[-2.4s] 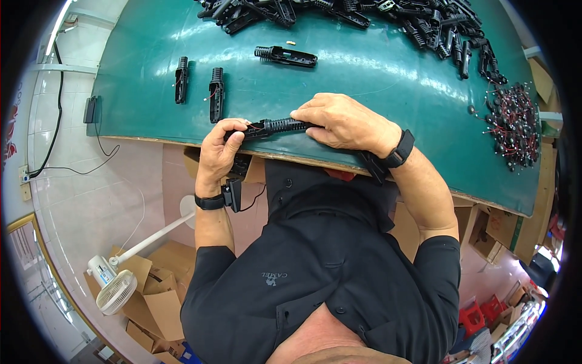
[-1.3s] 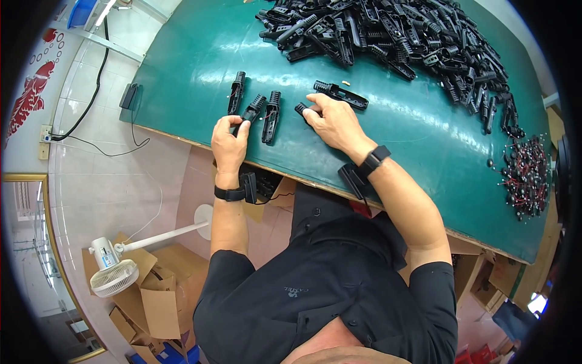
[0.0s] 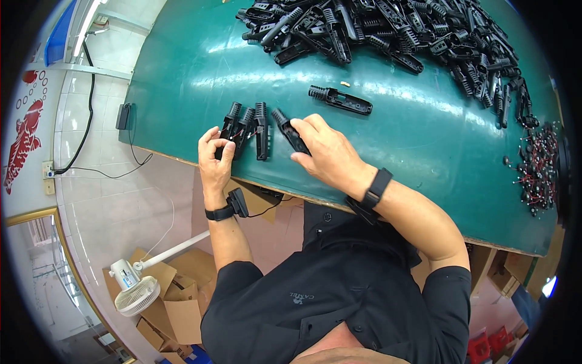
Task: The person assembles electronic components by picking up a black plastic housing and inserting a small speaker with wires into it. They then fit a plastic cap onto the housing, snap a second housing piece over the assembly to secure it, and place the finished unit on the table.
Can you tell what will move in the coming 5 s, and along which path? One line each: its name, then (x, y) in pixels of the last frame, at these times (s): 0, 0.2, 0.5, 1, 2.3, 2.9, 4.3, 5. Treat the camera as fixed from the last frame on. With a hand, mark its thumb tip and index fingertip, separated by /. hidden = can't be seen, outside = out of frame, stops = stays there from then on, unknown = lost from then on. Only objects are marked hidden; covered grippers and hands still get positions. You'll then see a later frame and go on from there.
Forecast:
black plastic housing: (227, 126) (232, 119) (232, 115) (226, 123) (203, 135) (219, 131) (292, 153) (292, 153)
black plastic housing: (291, 132) (279, 122) (269, 124) (274, 125) stops
black plastic housing: (341, 100) (341, 100) (341, 100) (341, 100) (341, 100) (341, 100) (369, 133) (352, 135)
left hand: (236, 143)/(228, 142) (259, 149)/(239, 134) (266, 155)/(243, 131) (224, 138)/(217, 128) (204, 135)/(193, 127) (224, 140)/(210, 131) (411, 167)/(407, 143) (407, 175)/(409, 156)
right hand: (299, 157)/(295, 124) (284, 151)/(281, 120) (275, 155)/(270, 128) (286, 172)/(280, 148) (298, 185)/(293, 166) (280, 177)/(270, 150) (458, 196)/(468, 185) (513, 183)/(516, 183)

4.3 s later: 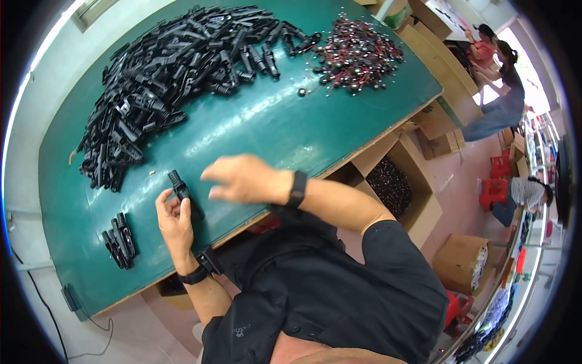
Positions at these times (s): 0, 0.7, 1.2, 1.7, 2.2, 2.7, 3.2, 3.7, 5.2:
black plastic housing: (184, 193) (172, 207) (181, 213) (184, 214) (181, 208) (185, 213) (196, 224) (197, 223) (207, 217)
small round speaker with red wires: (302, 92) (283, 106) (267, 118) (214, 189) (212, 183) (222, 157) (227, 209) (211, 217) (218, 195)
left hand: (183, 200)/(170, 189) (174, 210)/(169, 198) (180, 225)/(163, 214) (183, 226)/(170, 214) (201, 213)/(189, 197) (196, 217)/(181, 202) (190, 231)/(173, 221) (193, 229)/(175, 219) (200, 233)/(183, 223)
right hand: (218, 182)/(216, 167) (295, 101)/(300, 96) (255, 130)/(247, 122) (206, 203)/(197, 192) (226, 188)/(219, 176) (225, 166)/(218, 154) (200, 231)/(185, 217) (195, 234)/(184, 225) (204, 208)/(200, 202)

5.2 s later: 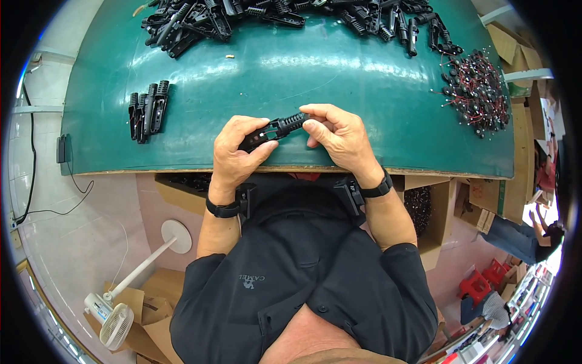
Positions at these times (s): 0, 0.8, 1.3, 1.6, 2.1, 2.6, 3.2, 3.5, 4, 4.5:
black plastic housing: (273, 130) (273, 132) (274, 127) (270, 125) (279, 126) (281, 127) (282, 132) (274, 125) (180, 103) (174, 106)
left hand: (274, 144)/(266, 121) (279, 143)/(273, 121) (278, 138)/(270, 117) (275, 137)/(267, 117) (281, 138)/(275, 119) (283, 135)/(276, 118) (281, 146)/(276, 127) (276, 144)/(270, 126) (180, 114)/(164, 108) (186, 111)/(166, 103)
right hand: (306, 121)/(302, 112) (307, 126)/(306, 117) (298, 128)/(309, 100) (292, 133)/(304, 97) (284, 145)/(314, 86) (283, 145)/(312, 87) (285, 145)/(315, 89) (274, 143)/(296, 78) (293, 158)/(296, 110) (445, 88)/(454, 80)

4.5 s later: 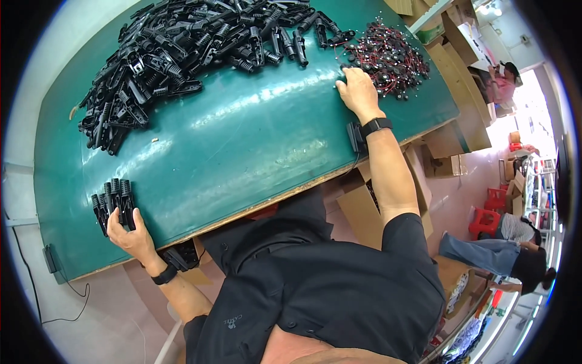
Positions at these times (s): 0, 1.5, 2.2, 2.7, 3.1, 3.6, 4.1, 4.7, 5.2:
black plastic housing: hidden (204, 192) (197, 194) (191, 207) (195, 210) (204, 205) (210, 205) (206, 207) (204, 209)
small round speaker with red wires: hidden (339, 76) (246, 145) (240, 181) (237, 193) hidden hidden (225, 191) (222, 194)
left hand: (133, 210)/(117, 209) (205, 190)/(197, 170) (199, 199)/(190, 182) (204, 211)/(188, 194) (210, 215)/(192, 197) (217, 211)/(201, 191) (221, 212)/(207, 192) (218, 219)/(202, 198) (216, 220)/(201, 201)
right hand: (336, 82)/(343, 69) (335, 78)/(340, 70) (249, 149)/(239, 140) (247, 179)/(228, 180) (247, 189)/(226, 189) (244, 191)/(229, 192) (241, 188)/(226, 187) (230, 193)/(215, 187) (229, 198)/(215, 191)

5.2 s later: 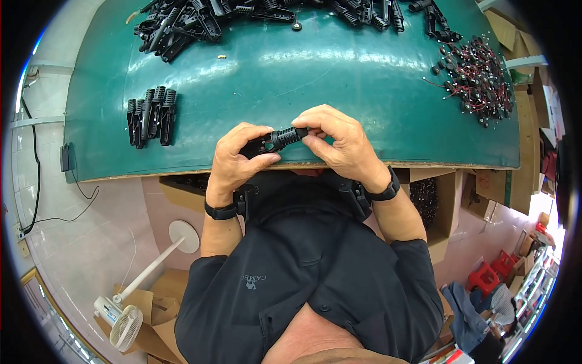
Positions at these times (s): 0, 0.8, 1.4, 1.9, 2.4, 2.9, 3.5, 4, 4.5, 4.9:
black plastic housing: (271, 141) (265, 149) (268, 148) (268, 148) (268, 150) (272, 148) (276, 146) (280, 146) (282, 145) (280, 141)
right hand: (307, 139)/(296, 125) (303, 144)/(296, 132) (307, 142)/(299, 133) (304, 146)/(298, 131) (306, 147)/(304, 131) (307, 148)/(301, 131) (308, 144)/(301, 128) (313, 142)/(308, 130) (316, 141)/(309, 130) (312, 143)/(308, 121)

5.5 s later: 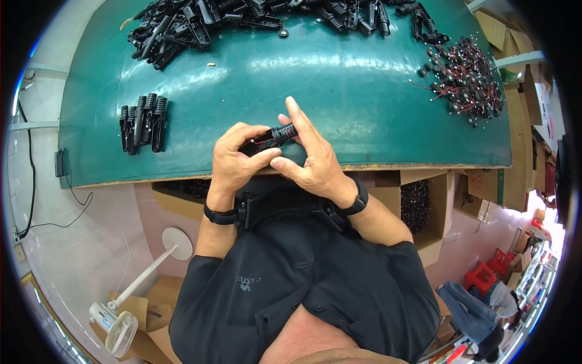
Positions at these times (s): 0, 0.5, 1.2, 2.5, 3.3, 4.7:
black plastic housing: (268, 139) (267, 141) (264, 146) (145, 123) (206, 102) (206, 102)
small round speaker with red wires: (283, 34) (283, 34) (283, 34) hidden (378, 90) (403, 96)
left hand: (278, 151)/(267, 130) (276, 155)/(267, 135) (276, 159)/(267, 138) (156, 138)/(144, 125) (292, 139)/(292, 114) (295, 137)/(294, 106)
right hand: (273, 163)/(290, 102) (272, 163)/(295, 92) (265, 166)/(287, 93) (278, 60)/(282, 44) (377, 91)/(381, 79) (318, 129)/(318, 114)

